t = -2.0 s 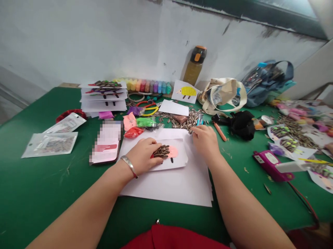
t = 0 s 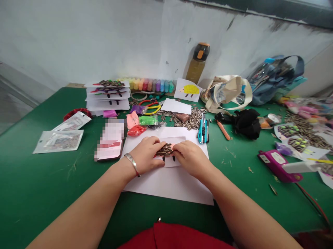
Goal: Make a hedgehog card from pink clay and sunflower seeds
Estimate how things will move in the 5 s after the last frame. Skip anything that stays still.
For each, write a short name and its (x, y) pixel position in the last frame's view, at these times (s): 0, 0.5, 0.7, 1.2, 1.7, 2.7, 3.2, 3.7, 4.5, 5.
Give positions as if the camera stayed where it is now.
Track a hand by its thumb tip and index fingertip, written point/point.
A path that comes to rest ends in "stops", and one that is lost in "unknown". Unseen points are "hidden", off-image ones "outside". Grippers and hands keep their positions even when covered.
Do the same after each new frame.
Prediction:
left hand: (165, 162)/(167, 149) (165, 162)/(167, 151) (165, 162)/(167, 150) (165, 162)/(168, 149) (165, 162)/(167, 150) (166, 150)/(166, 150) (167, 148)/(165, 150) (164, 160)/(167, 146) (166, 159)/(167, 146) (167, 159)/(167, 148)
right hand: (176, 151)/(175, 155) (175, 151)/(173, 156) (174, 152)/(174, 155) (177, 149)/(178, 156) (175, 149)/(175, 156) (176, 151)/(176, 157) (184, 143)/(181, 146) (192, 131)/(187, 131) (194, 130)/(190, 130) (183, 134)/(183, 136)

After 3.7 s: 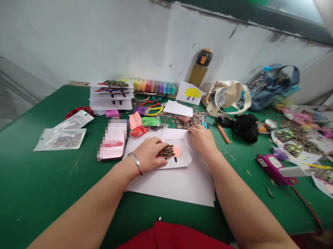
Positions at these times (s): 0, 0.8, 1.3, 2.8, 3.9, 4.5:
striped sunflower seed: hidden hidden (184, 135) (174, 146) stops
right hand: (194, 133)/(188, 132) (195, 132)/(192, 132) (186, 136)/(185, 137) (181, 145)/(177, 148) (180, 145)/(176, 149) (178, 145)/(176, 149)

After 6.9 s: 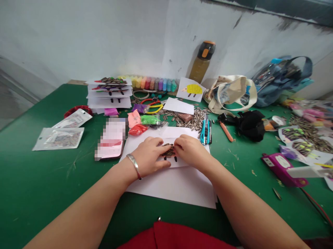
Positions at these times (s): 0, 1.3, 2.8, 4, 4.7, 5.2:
right hand: (177, 145)/(176, 150) (196, 130)/(191, 132) (181, 142)/(177, 145) (177, 143)/(174, 147) (181, 144)/(179, 148) (180, 144)/(179, 149)

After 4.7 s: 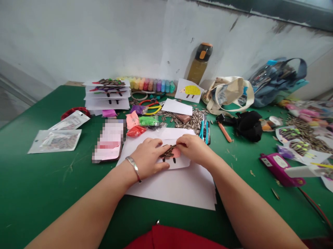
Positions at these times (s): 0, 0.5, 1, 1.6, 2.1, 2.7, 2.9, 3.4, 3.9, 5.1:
striped sunflower seed: hidden hidden hidden hidden hidden hidden (189, 129) (178, 146) (174, 147) (172, 148)
right hand: (180, 145)/(177, 149) (179, 145)/(177, 150) (179, 146)/(178, 151) (197, 135)/(193, 137) (199, 135)/(196, 138) (197, 130)/(192, 130) (194, 131)/(188, 130) (184, 146)/(180, 146) (180, 150)/(177, 151) (179, 148)/(175, 151)

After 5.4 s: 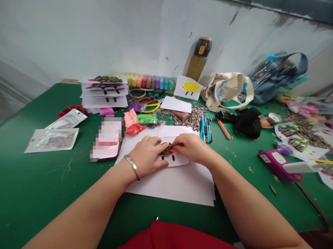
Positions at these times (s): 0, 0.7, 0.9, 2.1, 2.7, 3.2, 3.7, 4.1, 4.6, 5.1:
striped sunflower seed: hidden hidden hidden hidden hidden (189, 125) (175, 143) (173, 146) stops
right hand: (178, 146)/(174, 150) (180, 146)/(179, 150) (179, 146)/(179, 151) (200, 130)/(196, 131) (195, 131)/(193, 132) (195, 128)/(187, 125) (184, 142)/(177, 144) (182, 147)/(176, 153) (179, 148)/(179, 153) (178, 149)/(176, 152)

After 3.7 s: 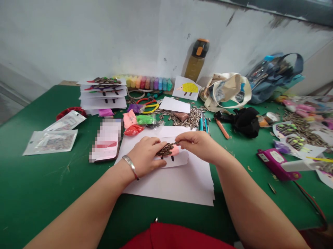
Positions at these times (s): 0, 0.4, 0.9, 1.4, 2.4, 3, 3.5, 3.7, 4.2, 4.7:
right hand: (183, 143)/(176, 144) (181, 147)/(174, 153) (178, 148)/(178, 153) (177, 149)/(175, 153) (178, 149)/(179, 154) (177, 149)/(177, 154) (176, 149)/(177, 155) (181, 145)/(180, 149) (194, 130)/(190, 130) (191, 128)/(189, 129)

